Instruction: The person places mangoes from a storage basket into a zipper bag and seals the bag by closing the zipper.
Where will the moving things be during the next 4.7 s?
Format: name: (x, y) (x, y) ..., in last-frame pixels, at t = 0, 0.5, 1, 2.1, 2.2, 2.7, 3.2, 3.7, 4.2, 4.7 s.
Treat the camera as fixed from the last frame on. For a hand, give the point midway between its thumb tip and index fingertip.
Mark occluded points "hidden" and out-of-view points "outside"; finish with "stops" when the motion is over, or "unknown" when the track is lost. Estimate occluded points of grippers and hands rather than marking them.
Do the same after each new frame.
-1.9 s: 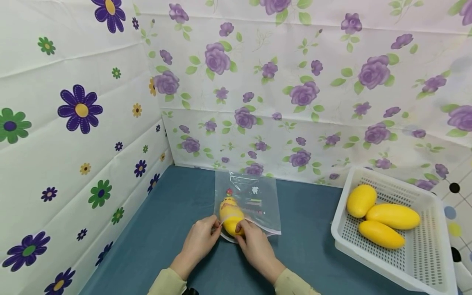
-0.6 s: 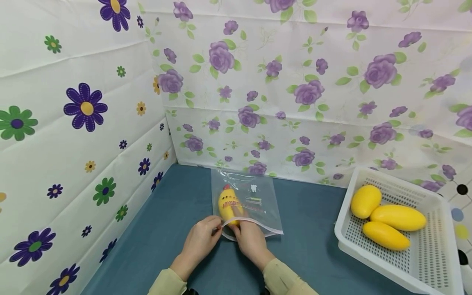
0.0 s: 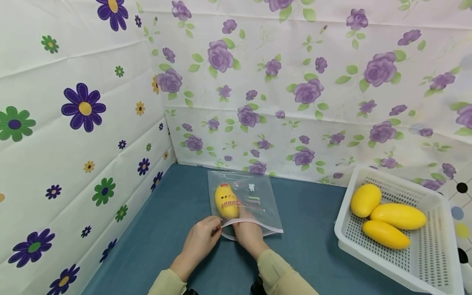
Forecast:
yellow mango: (227, 202) (222, 197) (221, 194) (219, 189) stops
right hand: (232, 210) (229, 207) (227, 200) (225, 204) (225, 206) (226, 211) (228, 222) (235, 232) (248, 231) (265, 225)

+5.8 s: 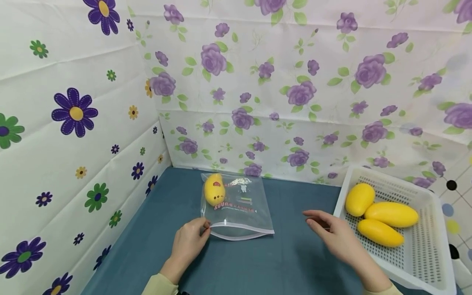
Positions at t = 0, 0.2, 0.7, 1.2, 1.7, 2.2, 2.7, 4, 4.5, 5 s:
right hand: (300, 214) (308, 213) (324, 214) (334, 216) (345, 218) (355, 221) (365, 224) (371, 226) stops

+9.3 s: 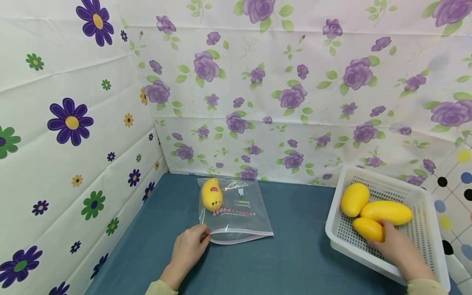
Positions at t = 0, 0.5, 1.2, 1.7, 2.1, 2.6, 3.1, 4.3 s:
yellow mango: (372, 230) (371, 230) (371, 230) (371, 230) (371, 227) (368, 225) (367, 220) (350, 213)
right hand: (368, 231) (367, 230) (366, 230) (366, 230) (366, 227) (363, 222) (366, 216) (344, 210)

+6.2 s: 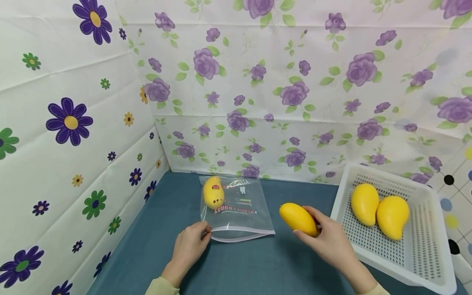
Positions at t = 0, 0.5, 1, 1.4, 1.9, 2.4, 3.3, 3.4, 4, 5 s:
yellow mango: (299, 220) (287, 229) (277, 238) (270, 245) (264, 248) (256, 251) (248, 249) (246, 249) (243, 244) (241, 242)
right hand: (293, 216) (281, 224) (270, 234) (264, 240) (257, 244) (251, 247) (244, 247) (244, 246) (241, 242) (237, 239)

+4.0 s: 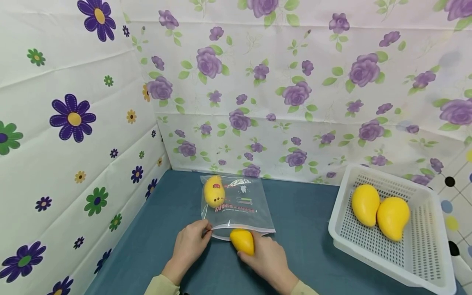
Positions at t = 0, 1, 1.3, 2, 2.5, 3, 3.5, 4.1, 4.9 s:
yellow mango: (243, 243) (242, 241) (241, 237) (237, 229) (236, 222) (236, 216) (234, 211) (233, 207) (234, 199)
right hand: (241, 241) (237, 238) (234, 236) (236, 232) (234, 225) (234, 219) (233, 215) (232, 216) (232, 200)

